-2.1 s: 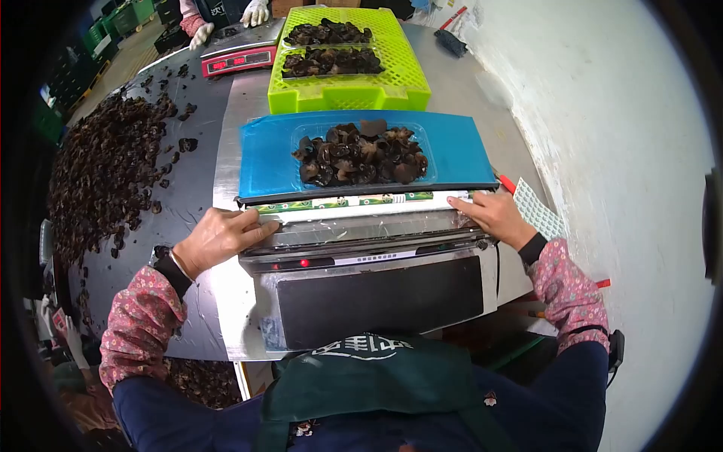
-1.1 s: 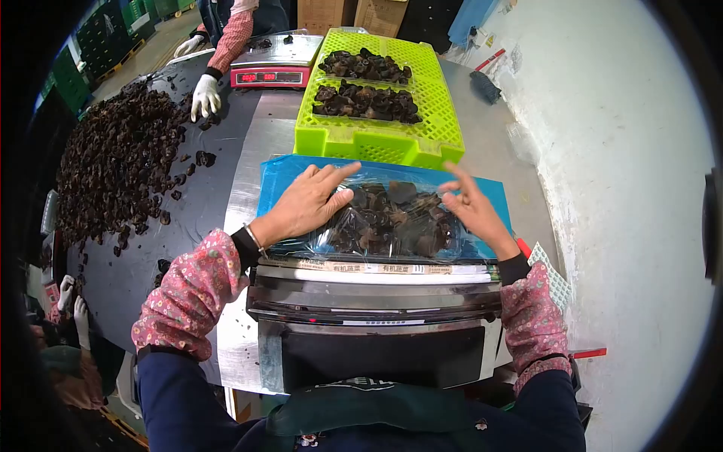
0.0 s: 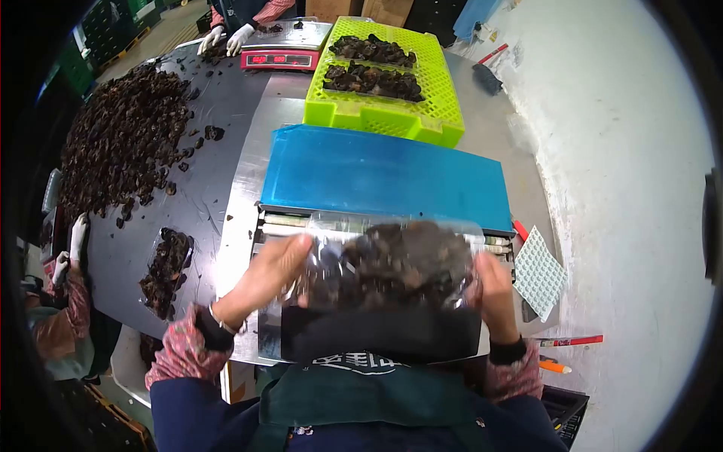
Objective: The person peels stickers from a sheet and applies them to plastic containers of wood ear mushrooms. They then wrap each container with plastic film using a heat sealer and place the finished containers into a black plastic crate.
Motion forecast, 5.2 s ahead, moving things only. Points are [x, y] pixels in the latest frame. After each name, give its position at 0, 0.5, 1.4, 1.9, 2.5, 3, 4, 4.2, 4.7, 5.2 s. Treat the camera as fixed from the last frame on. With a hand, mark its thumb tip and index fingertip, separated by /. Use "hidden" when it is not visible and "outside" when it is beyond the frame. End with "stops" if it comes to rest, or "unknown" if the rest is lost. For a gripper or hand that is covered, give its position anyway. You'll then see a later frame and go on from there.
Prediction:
clear plastic tray of wood ear mushrooms: [390, 264] [373, 336] [367, 366] [383, 376] [366, 424] outside outside outside hidden hidden
left hand: [306, 236]/[319, 261] [306, 318]/[307, 346] [263, 357]/[265, 368] [329, 379]/[339, 370] [339, 423]/[365, 411] outside outside outside outside [229, 256]/[246, 266]
right hand: [482, 256]/[470, 272] [449, 322]/[445, 341] [489, 348]/[484, 351] [415, 370]/[413, 375] [441, 418]/[429, 407] outside outside outside outside [492, 269]/[482, 273]

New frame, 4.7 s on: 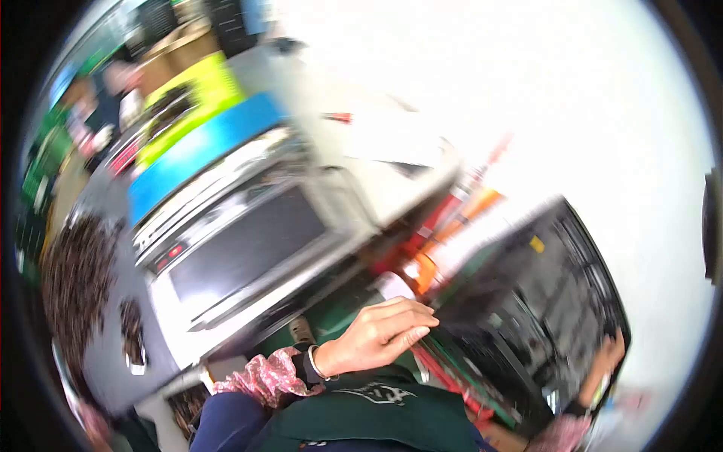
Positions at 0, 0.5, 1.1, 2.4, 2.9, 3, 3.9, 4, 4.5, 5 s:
clear plastic tray of wood ear mushrooms: hidden hidden [171, 120] [183, 166] [183, 166] [183, 166] [183, 166] [183, 166] [183, 167] [176, 172]
roll of clear plastic wrapping film: [215, 183] [215, 183] [215, 183] [215, 183] [215, 183] [215, 183] [192, 192] [219, 199] stops
left hand: [425, 332]/[433, 322] [110, 253]/[120, 255] [133, 147]/[137, 152] [112, 267]/[118, 266] [121, 279]/[128, 279] [124, 260]/[125, 255] [79, 172]/[83, 169] [115, 163]/[121, 163] [147, 155]/[155, 163] [130, 178]/[139, 192]
right hand: [608, 339]/[617, 332] [202, 146]/[207, 154] [199, 93]/[205, 95] [359, 126]/[358, 129] [239, 149]/[239, 145] [251, 145]/[235, 146] [197, 60]/[197, 67] [204, 81]/[204, 90] [195, 122]/[203, 130] [198, 124]/[207, 138]

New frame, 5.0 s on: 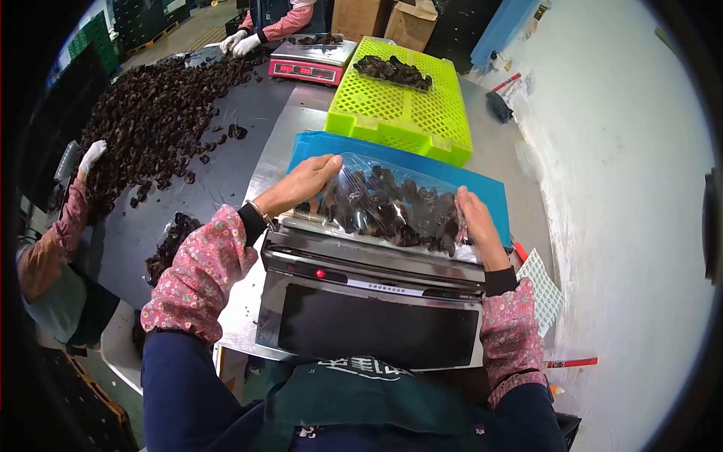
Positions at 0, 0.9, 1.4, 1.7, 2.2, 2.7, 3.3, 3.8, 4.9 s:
clear plastic tray of wood ear mushrooms: [395, 207] [372, 321] [363, 352] [367, 346] [355, 390] [343, 404] outside outside hidden
left hand: [340, 159]/[334, 182] [310, 280]/[307, 301] [298, 320]/[293, 340] [286, 308]/[282, 323] [304, 371]/[309, 375] [303, 380]/[309, 386] outside outside [292, 352]/[311, 349]
right hand: [462, 191]/[454, 209] [443, 309]/[434, 314] [433, 344]/[432, 365] [461, 341]/[458, 358] [404, 393]/[402, 402] [416, 387]/[396, 390] outside outside [472, 343]/[460, 339]

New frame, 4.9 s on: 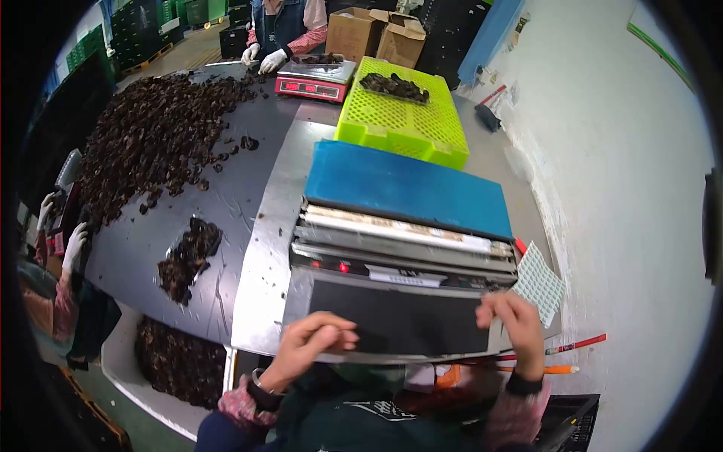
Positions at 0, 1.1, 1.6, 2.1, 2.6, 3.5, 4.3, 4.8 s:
clear plastic tray of wood ear mushrooms: [394, 87] [398, 136] [412, 188] stops
left hand: [333, 328]/[349, 325] [236, 234]/[251, 240] [331, 246]/[344, 255] [330, 207]/[331, 206] [308, 215]/[335, 207] [340, 141]/[344, 149] [328, 163]/[335, 178] [330, 171]/[337, 183]
right hand: [498, 301]/[485, 302] [398, 154]/[403, 150] [417, 219]/[423, 219] [486, 248]/[486, 248] [497, 248]/[472, 237] [518, 175]/[517, 158] [488, 228]/[493, 234] [473, 238]/[476, 240]

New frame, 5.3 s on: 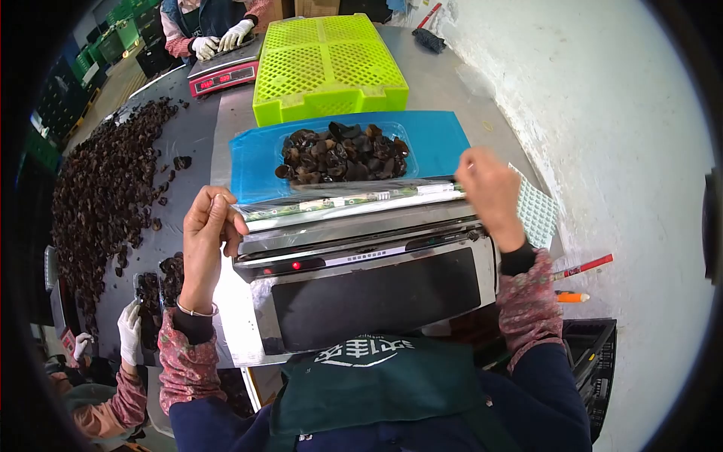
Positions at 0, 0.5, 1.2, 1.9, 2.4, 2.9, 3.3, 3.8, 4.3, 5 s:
clear plastic tray of wood ear mushrooms: [343, 155] [343, 155] [343, 155] [343, 155] [343, 155] [342, 151] [344, 154] [341, 151] [358, 216] [372, 317]
left hand: [218, 193]/[232, 201] [221, 188]/[235, 197] [222, 189]/[237, 199] [212, 180]/[226, 184] [195, 83]/[205, 84] [296, 120]/[295, 131] [293, 109]/[290, 127] [273, 144]/[283, 159] [266, 210]/[287, 227] [294, 322]/[305, 340]
right hand: [464, 161]/[468, 167] [449, 196]/[452, 197] [454, 171]/[458, 169] [447, 184]/[445, 187] [426, 59]/[419, 67] [391, 118]/[391, 113] [388, 110]/[399, 128] [407, 122]/[403, 145] [449, 187]/[437, 208] [441, 289]/[441, 312]

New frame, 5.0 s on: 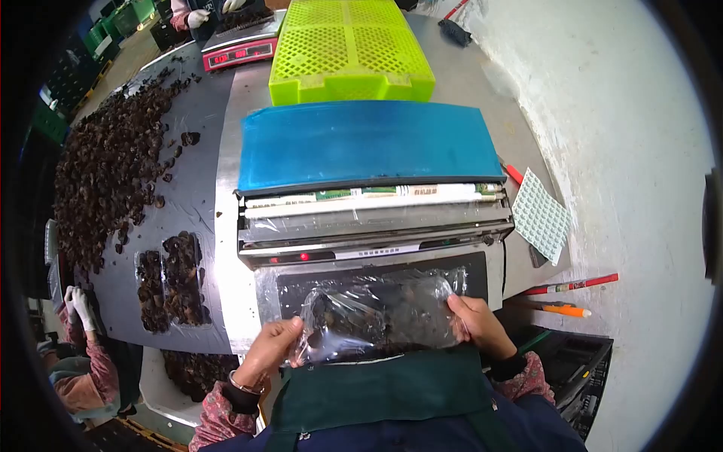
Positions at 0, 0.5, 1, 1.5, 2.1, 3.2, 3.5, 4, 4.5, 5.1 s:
clear plastic tray of wood ear mushrooms: [378, 316] [387, 329] [394, 358] [378, 369] [412, 398] [569, 436] [545, 430] [538, 423] hidden hidden
left hand: [299, 317]/[309, 336] [268, 324]/[269, 335] [334, 350]/[342, 351] [347, 347]/[353, 349] [378, 307]/[392, 311] [546, 426]/[542, 420] [545, 421]/[541, 418] [540, 428]/[548, 422] [354, 353]/[365, 341] [230, 87]/[241, 96]
right hand: [452, 295]/[449, 318] [499, 291]/[503, 307] [423, 360]/[414, 364] [481, 321]/[456, 333] [456, 401]/[459, 404] [587, 449]/outside [571, 431]/[559, 433] [558, 429]/[566, 425] [594, 401]/[587, 392] [397, 41]/[397, 47]

